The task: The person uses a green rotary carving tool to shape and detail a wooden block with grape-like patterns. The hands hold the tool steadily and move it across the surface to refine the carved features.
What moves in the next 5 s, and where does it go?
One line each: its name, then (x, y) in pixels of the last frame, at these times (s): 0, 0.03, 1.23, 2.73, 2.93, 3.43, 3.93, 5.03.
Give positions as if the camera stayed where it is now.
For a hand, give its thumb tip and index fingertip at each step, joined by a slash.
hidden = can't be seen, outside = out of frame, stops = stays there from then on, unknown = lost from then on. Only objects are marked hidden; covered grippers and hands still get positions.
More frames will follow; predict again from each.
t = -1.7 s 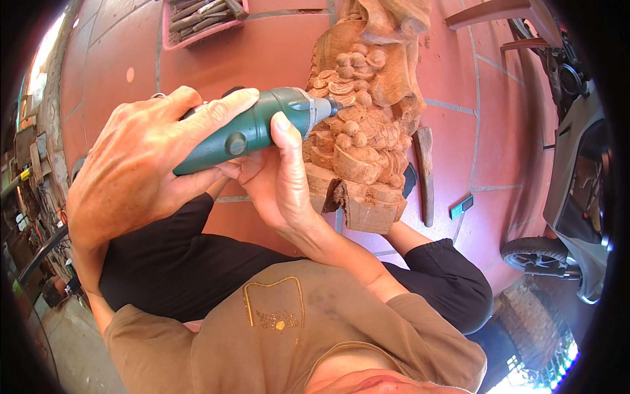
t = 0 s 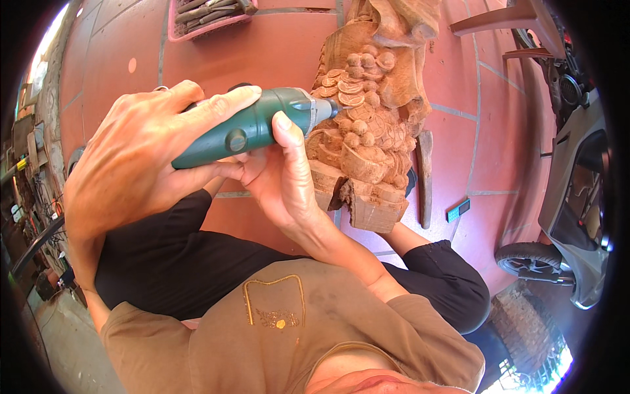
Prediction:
green rotary carving tool: (256, 122) (257, 122) (258, 115) (270, 109) stops
left hand: (218, 168)/(243, 88) (220, 167)/(245, 88) (219, 158)/(249, 80) (221, 153)/(260, 75) (214, 152)/(263, 73) (216, 153)/(261, 76) (208, 153)/(260, 78) (211, 155)/(260, 79)
right hand: (279, 113)/(237, 100) (280, 112)/(238, 100) (283, 104)/(240, 92) (295, 99)/(252, 85) (295, 98)/(252, 85) (295, 99)/(251, 86) stops

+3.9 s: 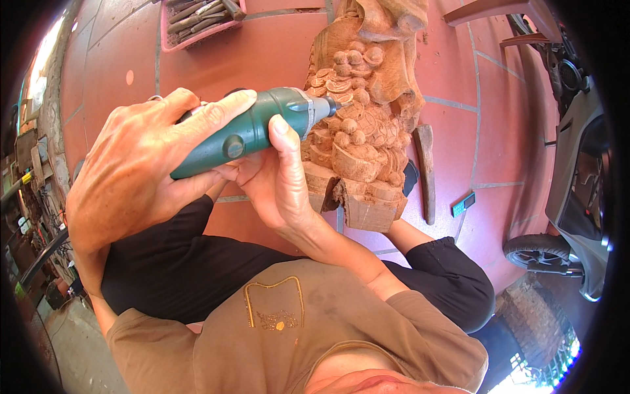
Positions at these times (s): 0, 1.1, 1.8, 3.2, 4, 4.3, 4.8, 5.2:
green rotary carving tool: (254, 125) (253, 126) (255, 128) (248, 133) (245, 135) stops
left hand: (197, 170)/(239, 94) (200, 172)/(239, 95) (199, 173)/(243, 95) (191, 182)/(233, 103) (188, 182)/(228, 104) (190, 183)/(229, 104) stops
right hand: (277, 114)/(235, 102) (275, 115)/(238, 101) (279, 118)/(236, 102) (272, 122)/(229, 108) (271, 125)/(228, 111) (269, 125)/(226, 111) (262, 135)/(225, 115) (267, 127)/(225, 111)

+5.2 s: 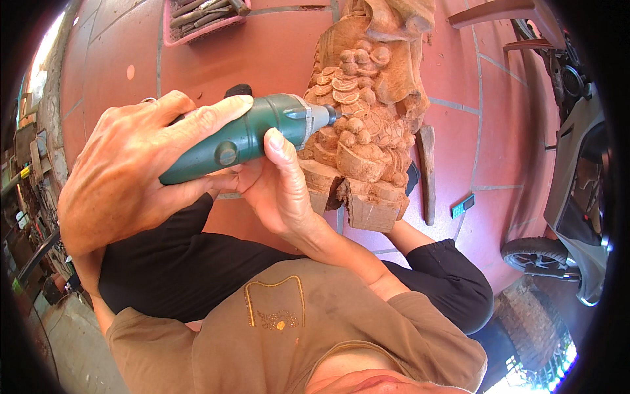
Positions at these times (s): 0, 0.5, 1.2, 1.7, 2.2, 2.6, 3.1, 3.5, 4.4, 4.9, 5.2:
green rotary carving tool: (248, 132) (249, 129) (250, 126) (245, 127) (250, 124) (259, 121) (245, 127) (242, 127) (240, 132) stops
left hand: (198, 179)/(234, 99) (203, 180)/(235, 96) (208, 177)/(235, 94) (206, 179)/(232, 93) (210, 175)/(236, 92) (222, 169)/(246, 87) (208, 178)/(233, 93) (204, 181)/(230, 94) (202, 182)/(226, 99) stops
right hand: (274, 124)/(230, 107) (270, 127)/(231, 109) (269, 120)/(230, 108) (267, 117)/(225, 107) (272, 116)/(231, 103) (280, 113)/(240, 100) (268, 120)/(223, 109) (265, 121)/(219, 111) (262, 128)/(219, 115) (261, 132)/(221, 119) (262, 135)/(224, 120)

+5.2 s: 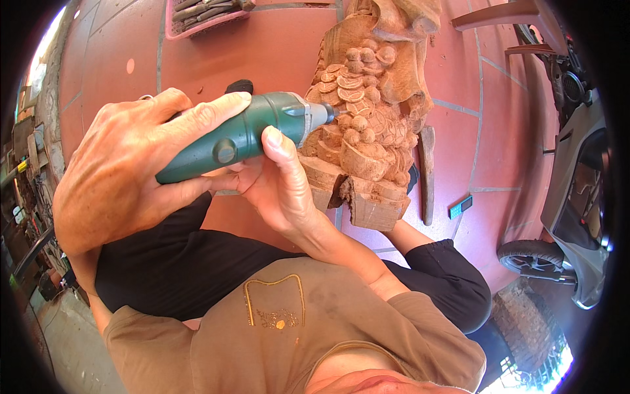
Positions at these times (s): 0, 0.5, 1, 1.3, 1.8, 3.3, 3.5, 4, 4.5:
green rotary carving tool: (246, 130) (247, 132) (250, 131) (244, 131) (252, 130) (257, 124) (262, 121) stops
left hand: (203, 178)/(234, 95) (199, 179)/(235, 95) (198, 180)/(237, 95) (192, 180)/(232, 97) (191, 180)/(234, 94) (200, 177)/(247, 88) (201, 170)/(250, 86) (225, 171)/(258, 83) (232, 173)/(262, 84)
right hand: (266, 130)/(227, 114) (267, 131)/(227, 115) (271, 133)/(229, 114) (265, 131)/(223, 113) (267, 128)/(228, 111) (270, 125)/(238, 104) (277, 121)/(238, 99) (272, 119)/(245, 97) (277, 119)/(244, 98)

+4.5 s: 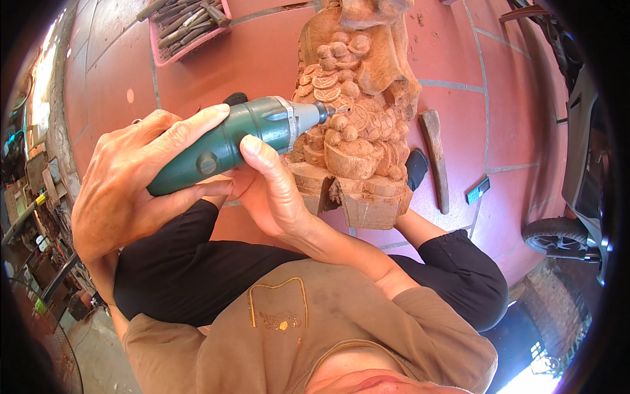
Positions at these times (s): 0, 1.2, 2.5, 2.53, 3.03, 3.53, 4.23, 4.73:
green rotary carving tool: (235, 139) (239, 132) (237, 135) (237, 134) (233, 129) (216, 165) (240, 158) (220, 141)
left hand: (214, 192)/(222, 107) (215, 185)/(224, 101) (208, 188)/(220, 105) (204, 187)/(219, 105) (207, 181)/(214, 97) (180, 219)/(172, 131) (210, 212)/(218, 120) (196, 190)/(197, 109)
right hand: (245, 136)/(220, 119) (249, 128)/(226, 110) (248, 127)/(223, 113) (247, 127)/(222, 113) (246, 120)/(216, 105) (220, 158)/(187, 150) (232, 164)/(202, 141) (220, 149)/(193, 134)

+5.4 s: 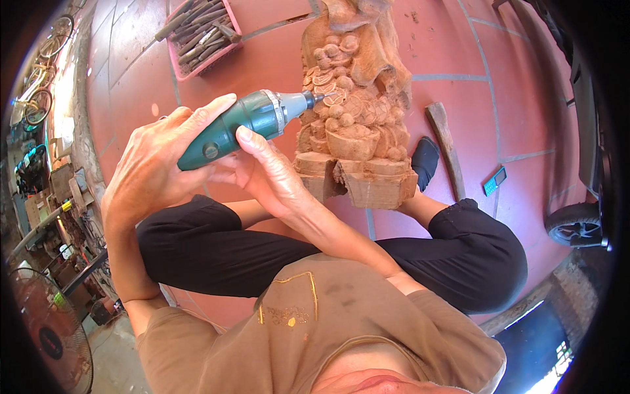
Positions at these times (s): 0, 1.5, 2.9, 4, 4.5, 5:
green rotary carving tool: (241, 125) (261, 123) stops
left hand: (220, 164)/(228, 96) (217, 158)/(250, 91) (222, 159)/(252, 91) (235, 163)/(256, 90) stops
right hand: (241, 129)/(218, 119) (254, 126)/(234, 107) unknown

